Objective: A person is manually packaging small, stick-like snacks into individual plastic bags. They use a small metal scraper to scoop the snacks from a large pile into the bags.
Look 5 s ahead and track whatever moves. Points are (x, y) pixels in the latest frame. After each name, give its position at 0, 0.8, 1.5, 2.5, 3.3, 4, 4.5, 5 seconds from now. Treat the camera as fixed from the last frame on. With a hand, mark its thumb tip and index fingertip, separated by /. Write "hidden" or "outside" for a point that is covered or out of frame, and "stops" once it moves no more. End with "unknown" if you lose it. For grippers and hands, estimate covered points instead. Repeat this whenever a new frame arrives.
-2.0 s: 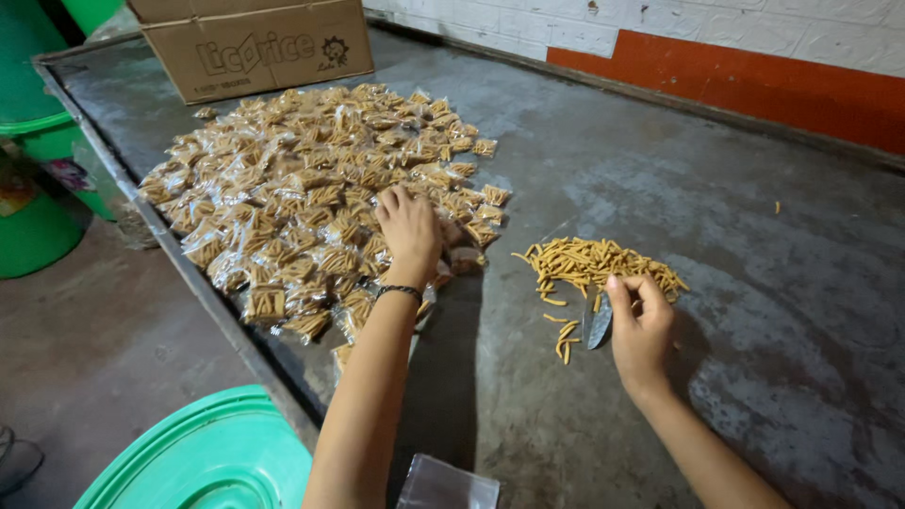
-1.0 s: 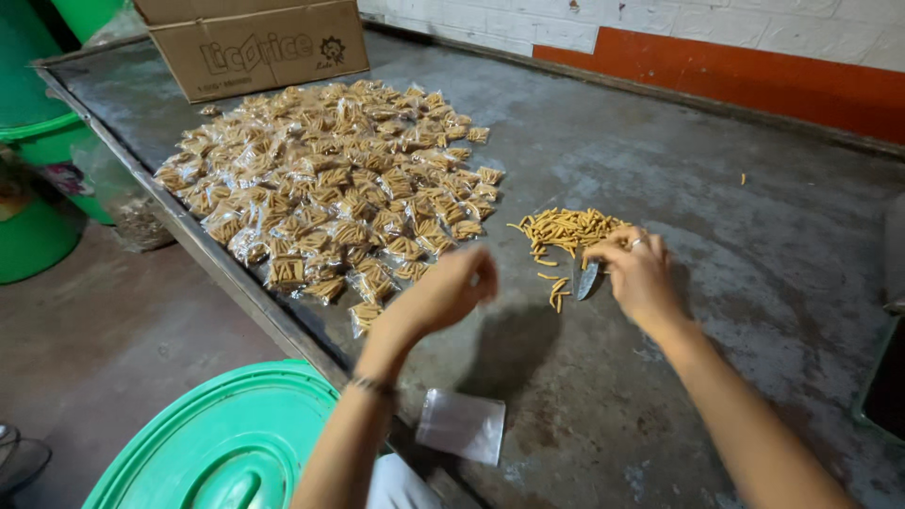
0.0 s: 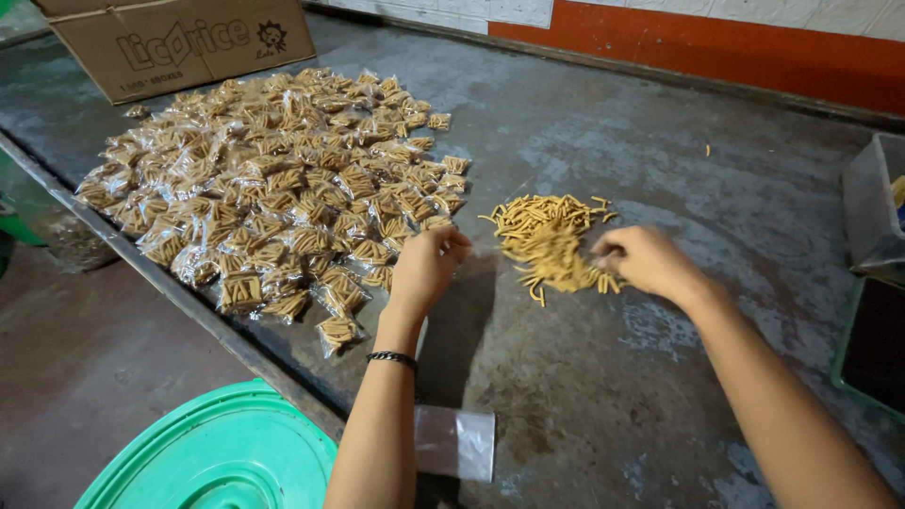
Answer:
small metal scraper: (597, 262) (568, 248) (573, 244) (572, 241) (545, 251) (543, 251) (587, 200) (568, 265)
small clear plastic snack bag: (474, 257) (511, 261) (512, 266) (512, 274) (533, 290) (537, 293) (536, 279) (514, 256)
heap of loose yellow snack sticks: (549, 238) (546, 229) (544, 229) (545, 227) (540, 221) (540, 221) (540, 221) (548, 234)
left hand: (467, 252)/(471, 246) (514, 247)/(518, 253) (502, 249)/(497, 245) (505, 255)/(508, 251) (536, 278)/(539, 273) (553, 302)/(537, 297) (534, 286)/(547, 276) (532, 262)/(527, 237)
right hand: (598, 265)/(593, 262) (574, 252)/(574, 249) (584, 248)/(579, 245) (592, 235)/(589, 233) (563, 255)/(555, 255) (567, 246)/(558, 252) (616, 191)/(607, 191) (574, 306)/(572, 315)

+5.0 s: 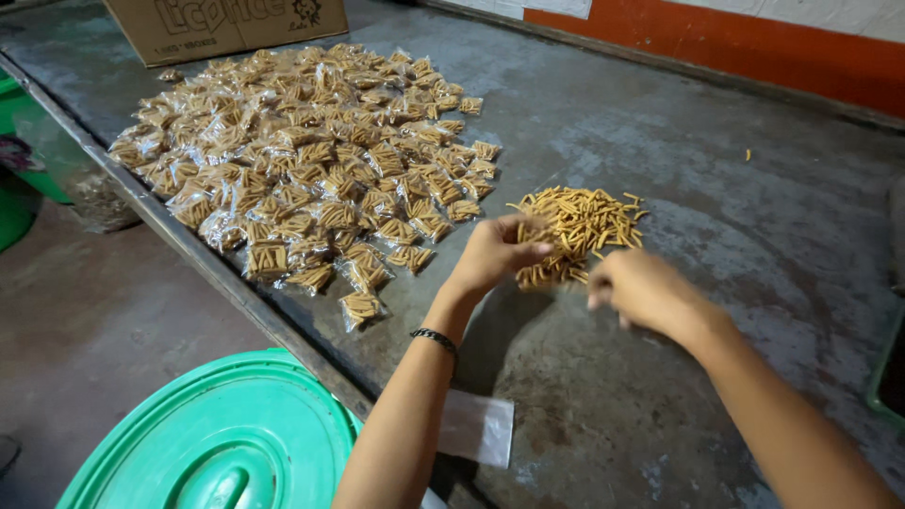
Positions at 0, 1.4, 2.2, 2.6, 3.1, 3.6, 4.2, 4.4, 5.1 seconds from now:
small metal scraper: (595, 259) (605, 213) hidden hidden hidden hidden hidden hidden hidden
small clear plastic snack bag: (540, 246) (556, 263) (562, 264) (565, 267) (560, 270) (564, 267) (562, 269) (563, 264) (562, 261)
left hand: (558, 253)/(555, 228) (565, 277)/(561, 274) (571, 279)/(566, 272) (577, 284)/(567, 286) (572, 289)/(575, 283) (571, 287)/(572, 282) (571, 286)/(572, 283) (574, 283)/(576, 275) (582, 289)/(585, 275)
right hand: (598, 301)/(594, 310) (633, 220)/(623, 214) (570, 250)/(567, 242) (577, 250)/(570, 242) (576, 280)/(578, 272) (584, 265)/(586, 258) (580, 281)/(579, 273) (588, 269)/(592, 261) (573, 259)/(577, 260)

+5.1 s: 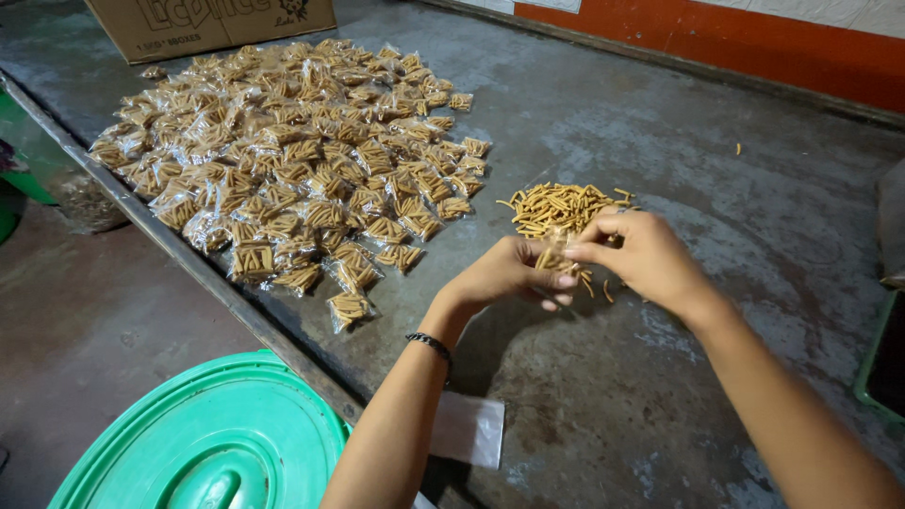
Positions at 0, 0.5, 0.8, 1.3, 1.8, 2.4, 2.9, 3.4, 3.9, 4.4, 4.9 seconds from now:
small metal scraper: hidden hidden hidden hidden hidden (631, 262) (631, 262) (658, 260) (679, 258) (591, 257) (590, 251)
small clear plastic snack bag: (557, 257) (611, 237) (560, 266) (544, 254) (548, 252) (478, 202) (420, 213) hidden hidden hidden hidden
small clear plastic snack bag: hidden hidden hidden hidden hidden hidden hidden hidden (471, 257) (504, 216) (542, 226)
left hand: (577, 286)/(580, 272) (535, 198)/(578, 219) (560, 252)/(559, 249) (546, 245)/(539, 239) (548, 244)/(533, 243) (470, 196)/(476, 187) (427, 221)/(422, 211) (457, 381)/(455, 368) (481, 251)/(481, 248) (507, 205)/(506, 207) (549, 231)/(557, 231)
right hand: (568, 256)/(573, 256) (632, 197)/(628, 223) (566, 236)/(567, 244) (560, 240)/(559, 239) (557, 246)/(563, 260) (578, 230)/(573, 250) (562, 238)/(558, 252) (625, 263)/(613, 248) (686, 256)/(684, 242) (601, 259)/(593, 256) (577, 270)/(581, 265)

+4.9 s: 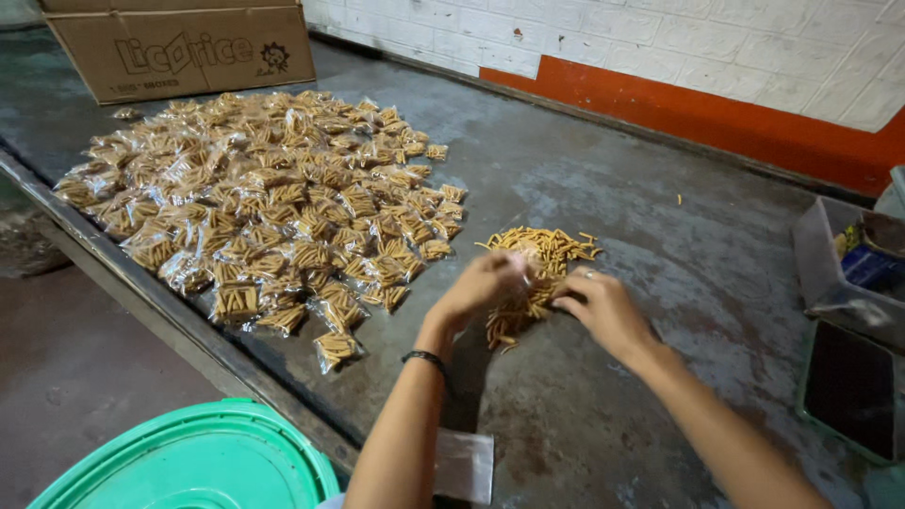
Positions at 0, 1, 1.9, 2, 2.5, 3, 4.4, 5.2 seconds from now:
small metal scraper: (564, 288) (564, 278) (570, 288) (572, 287) (571, 276) (571, 305) (578, 290) (578, 290)
small clear plastic snack bag: (519, 266) (505, 293) (532, 324) (533, 323) (538, 320) (541, 314) (541, 311) (616, 260)
left hand: (526, 271)/(532, 270) (507, 286)/(505, 298) (544, 327)/(548, 312) (547, 326)/(550, 310) (540, 339)/(541, 325) (542, 319)/(543, 314) (548, 334)/(549, 301) (517, 245)/(550, 270)
right hand: (552, 306)/(555, 302) (579, 278)/(580, 275) (582, 285)/(573, 287) (583, 287)/(573, 289) (597, 280)/(587, 280) (587, 284)/(562, 282) (553, 300)/(554, 309) (596, 268)/(607, 280)

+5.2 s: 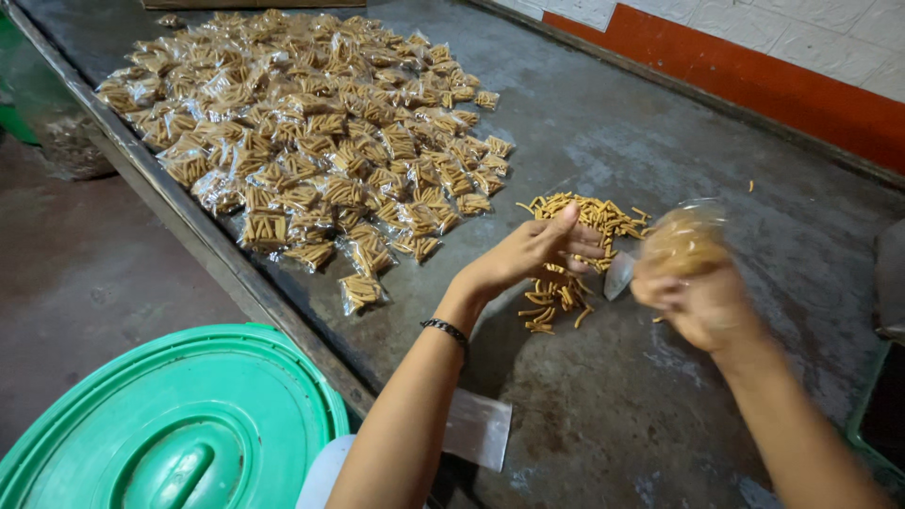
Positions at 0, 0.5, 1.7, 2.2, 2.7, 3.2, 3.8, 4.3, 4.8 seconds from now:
small clear plastic snack bag: (684, 240) (587, 272) (598, 269) (601, 276) (595, 258) (585, 271) (572, 275) (575, 280) (565, 282)
left hand: (574, 208)/(603, 242) (585, 264)/(584, 259) (590, 275)/(592, 260) (617, 279)/(629, 250) (585, 260)/(577, 248) (582, 298)/(579, 282) (578, 293)/(572, 292) (570, 295)/(572, 273) (569, 296)/(572, 269)
right hand: (658, 247)/(670, 261) (600, 263)/(597, 262) (611, 266)/(619, 251) (621, 267)/(607, 254) (593, 275)/(595, 264) (621, 269)/(617, 258) (592, 278)/(588, 267) (595, 279)/(591, 275) (573, 287)/(572, 279)

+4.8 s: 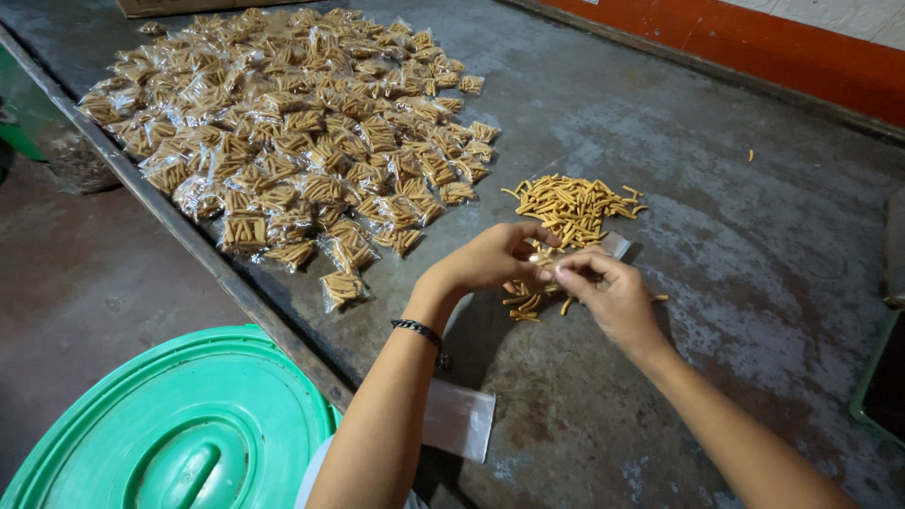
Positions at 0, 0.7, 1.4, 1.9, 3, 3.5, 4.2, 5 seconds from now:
small clear plastic snack bag: (549, 266) (553, 265) (565, 249) (567, 249) (564, 273) (577, 252) (562, 257) (567, 262)
left hand: (552, 280)/(556, 252) (548, 277)/(558, 248) (553, 261)/(553, 263) (573, 271)/(570, 279) (566, 289)/(564, 290) (570, 271)/(566, 265) (550, 275)/(551, 272) (559, 256)/(559, 255)
right hand: (556, 271)/(556, 263) (572, 262)/(570, 253) (617, 238)/(608, 232) (572, 258)/(576, 241) (578, 254)/(574, 262) (612, 245)/(598, 254) (570, 261)/(575, 251) (580, 255)/(579, 256)

